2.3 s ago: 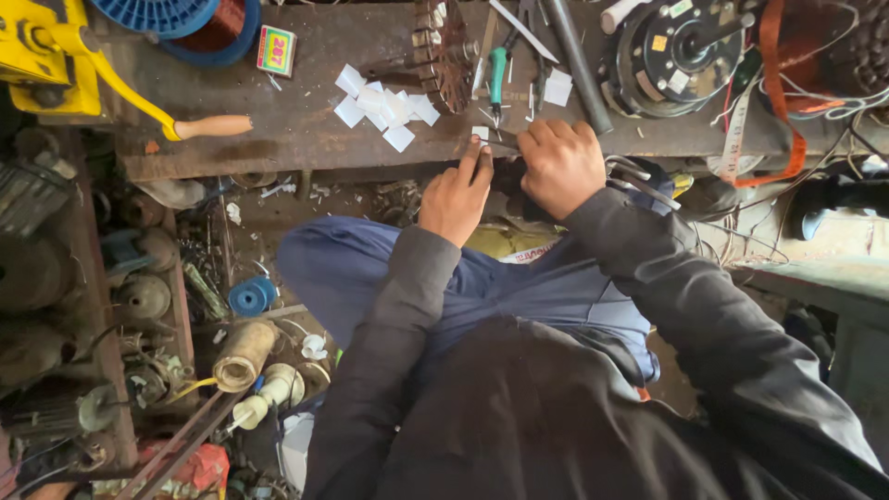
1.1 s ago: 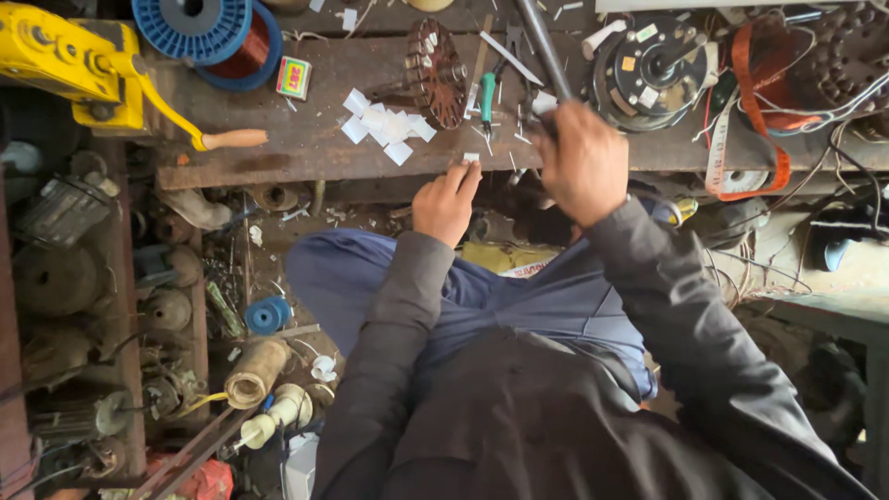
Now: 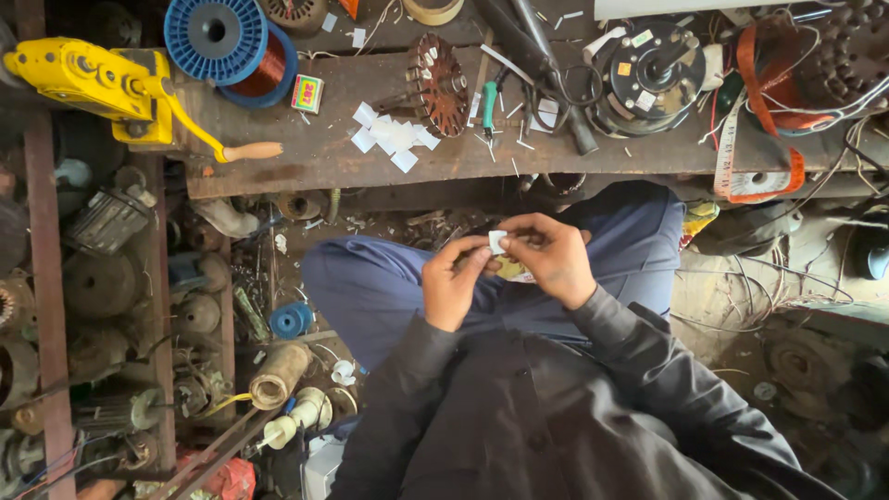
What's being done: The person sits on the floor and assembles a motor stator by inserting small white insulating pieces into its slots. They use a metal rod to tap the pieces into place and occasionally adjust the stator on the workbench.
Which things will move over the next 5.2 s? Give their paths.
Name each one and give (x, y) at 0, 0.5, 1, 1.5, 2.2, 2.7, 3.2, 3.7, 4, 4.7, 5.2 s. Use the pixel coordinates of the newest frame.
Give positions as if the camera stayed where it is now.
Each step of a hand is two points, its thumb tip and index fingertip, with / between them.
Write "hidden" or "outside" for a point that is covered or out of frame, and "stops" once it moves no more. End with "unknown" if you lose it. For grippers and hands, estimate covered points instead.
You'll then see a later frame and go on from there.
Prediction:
small white insulating piece: (497, 242) (479, 268) (453, 113) (444, 108) (433, 100) (432, 97) hidden hidden hidden hidden hidden
small white insulating piece: (404, 161) (404, 161) (404, 161) (404, 161) (404, 161) (404, 161) (404, 170) (389, 173) (465, 213) (553, 263) (534, 262)
reddish-brown slotted stator with shaft: (438, 85) (438, 85) (438, 85) (432, 81) (432, 83) (432, 82) (443, 105) stops
left hand: (484, 251)/(487, 240) (475, 264)/(473, 259) (405, 148)/(399, 135) (419, 123)/(409, 108) (421, 122)/(415, 107) (417, 117)/(411, 106) (418, 194)/(412, 176) (379, 179)/(366, 162) (452, 218)/(444, 203) (478, 240)/(481, 233) (493, 226)/(497, 220)
right hand: (505, 243)/(504, 226) (495, 275)/(485, 256) (461, 119)/(460, 102) (439, 107)/(433, 93) (443, 108)/(438, 90) (459, 117)/(451, 92) (507, 172)/(500, 160) (513, 234)/(510, 221) (482, 224)/(483, 200) (507, 272)/(509, 257) (485, 274)/(483, 269)

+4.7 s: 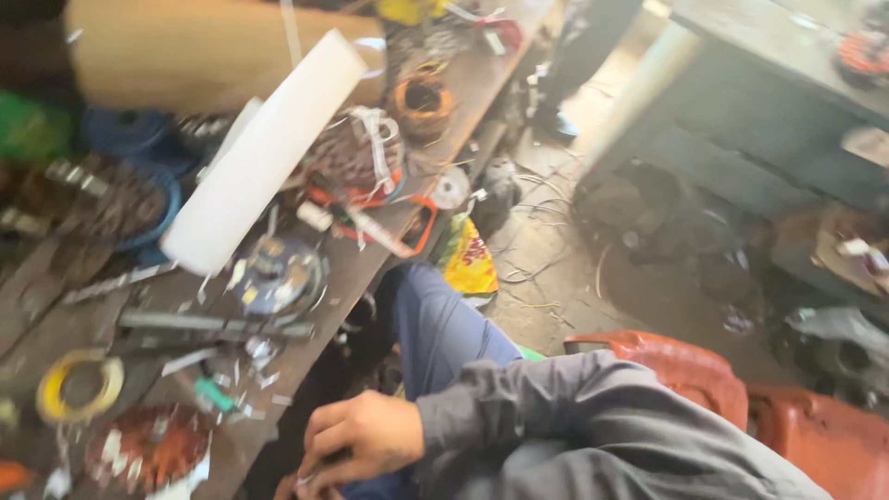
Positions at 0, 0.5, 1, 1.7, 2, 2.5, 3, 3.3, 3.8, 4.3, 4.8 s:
large dark metal scissors: (215, 342) (215, 342) (215, 342) (215, 342) (215, 342) (215, 342) (215, 342) (215, 342) (215, 342) (215, 342) (146, 340)
small white insulating piece: (304, 481) (302, 494) outside outside (331, 498) (338, 481) outside outside outside (350, 487) (274, 493)
left hand: (312, 456)/(311, 445) (301, 444)/(299, 436) outside/(310, 497) (354, 499)/(354, 497) outside/(323, 494) (352, 479)/(344, 477) (339, 494)/(330, 490) outside/(323, 493) outside (358, 491)/(357, 492) (285, 498)/outside
right hand: (327, 482)/(314, 473) outside outside/(306, 491) (367, 476)/(355, 475) (364, 496)/(340, 473) (354, 470)/(339, 462) (344, 496)/(330, 485) (339, 489)/(329, 485) outside/(327, 489) (359, 469)/(347, 478) (166, 367)/(144, 348)

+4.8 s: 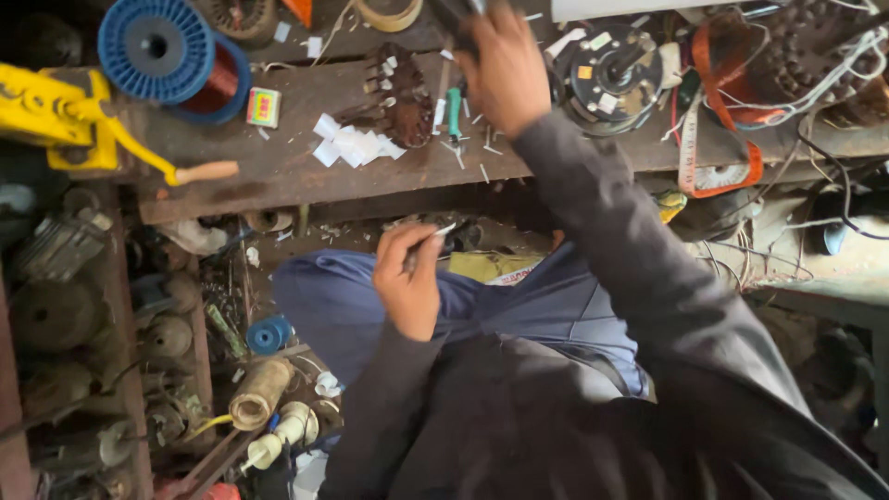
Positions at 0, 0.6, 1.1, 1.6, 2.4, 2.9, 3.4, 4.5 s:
large dark metal scissors: (465, 31) (589, 205) (575, 197) (580, 192) (571, 189) (578, 182) (573, 183) (601, 258)
small white insulating piece: (444, 229) (463, 171) (469, 168) (471, 164) (473, 167) (468, 173) (472, 170) (474, 153)
left hand: (435, 239)/(429, 232) (475, 195)/(469, 180) (477, 199)/(474, 176) (478, 204)/(476, 174) (487, 198)/(479, 178) (475, 178)/(466, 159) (475, 180)/(476, 156) (466, 157)/(470, 146)
right hand: (460, 66)/(468, 34) (596, 197)/(592, 185) (523, 190)/(541, 176) (501, 183)/(511, 179) (505, 170)/(507, 168) (500, 173)/(509, 170) (506, 185)/(511, 179) (530, 237)/(541, 237)

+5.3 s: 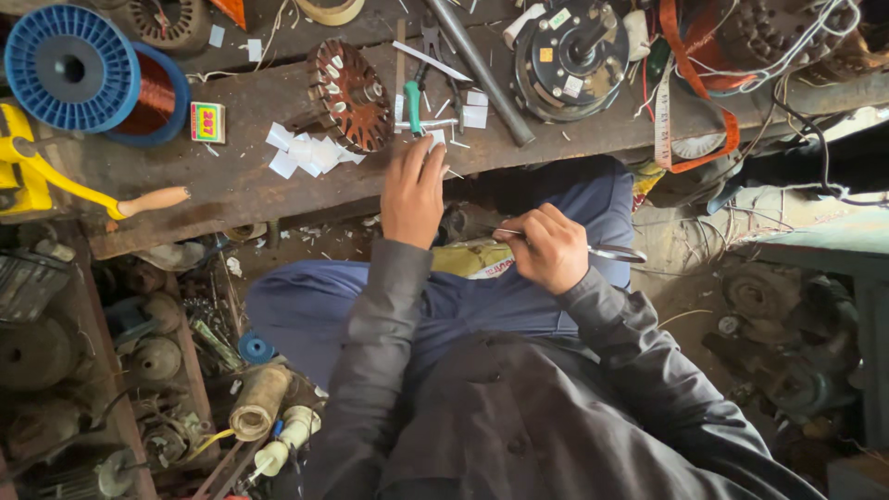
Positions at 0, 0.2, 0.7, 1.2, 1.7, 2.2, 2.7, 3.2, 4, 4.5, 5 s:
large dark metal scissors: (572, 246) (570, 243) (545, 184) (547, 168) (545, 170) (543, 173) (540, 177) (536, 182) (528, 318) (516, 315) (516, 315)
small white insulating piece: (436, 137) (434, 140) (439, 139) (438, 142) (441, 148) (443, 153) (440, 157) (435, 157) (445, 221) (452, 262) (441, 251)
left hand: (446, 168)/(442, 144) (454, 178)/(441, 151) (464, 193)/(445, 150) (458, 186)/(448, 153) (454, 187)/(448, 161) (453, 192)/(449, 168) (451, 188)/(443, 168) (436, 180)/(446, 152) (436, 202)/(430, 196) (446, 271)/(441, 255) (424, 254)/(424, 241)
right hand: (503, 233)/(515, 233) (503, 225)/(513, 225) (478, 153)/(493, 151) (482, 156)/(486, 149) (480, 165)/(485, 160) (480, 171)/(487, 167) (477, 158)/(479, 156) (480, 181)/(481, 177) (503, 323)/(506, 284) (467, 260)/(450, 245) (449, 252)/(447, 236)

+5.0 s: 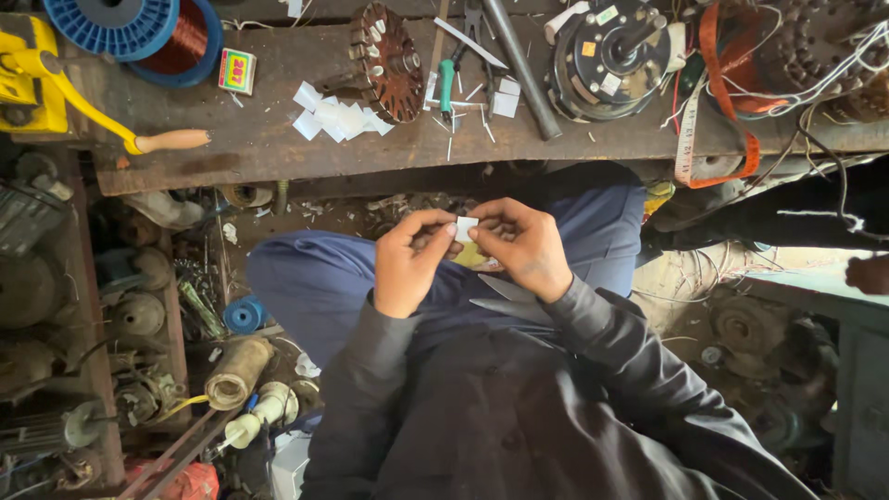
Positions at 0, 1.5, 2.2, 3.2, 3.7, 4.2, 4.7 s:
small white insulating piece: (467, 229) hidden (379, 90) (379, 97) hidden hidden hidden
left hand: (450, 229)/(452, 217) (383, 115)/(356, 91) (375, 117)/(359, 92) (381, 111)/(367, 100) (400, 169)/(365, 130) (406, 172)/(395, 143) (426, 203)/(413, 180)
right hand: (474, 231)/(474, 216) (398, 106)/(381, 80) (403, 110)/(382, 85) (406, 132)/(389, 89) (507, 257)/(506, 231) (485, 266)/(479, 247) (478, 237)/(476, 208)

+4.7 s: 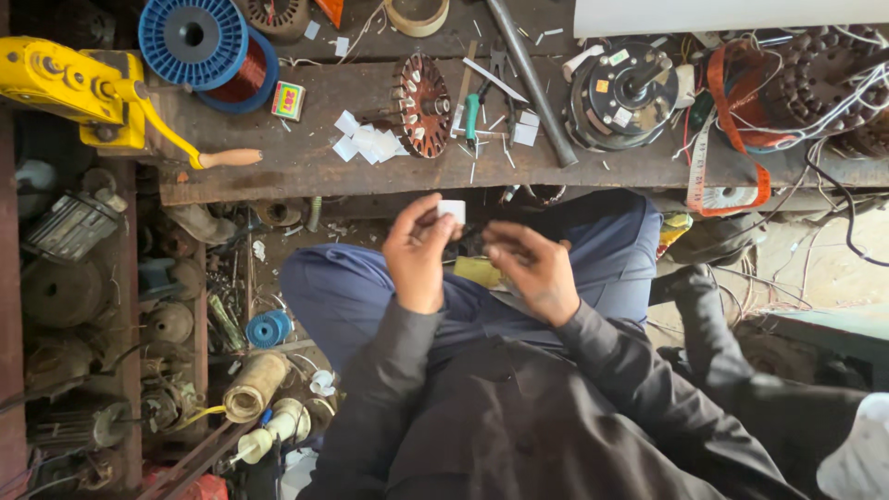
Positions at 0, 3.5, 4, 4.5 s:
small white insulating piece: (451, 211) hidden (446, 243) (472, 266)
left hand: (448, 220)/(437, 199) (476, 224)/(479, 222) (441, 244)/(440, 236) (465, 267)/(461, 256)
right hand: (495, 252)/(494, 225) (437, 260)/(431, 241) (461, 245)/(457, 239) (482, 270)/(490, 258)

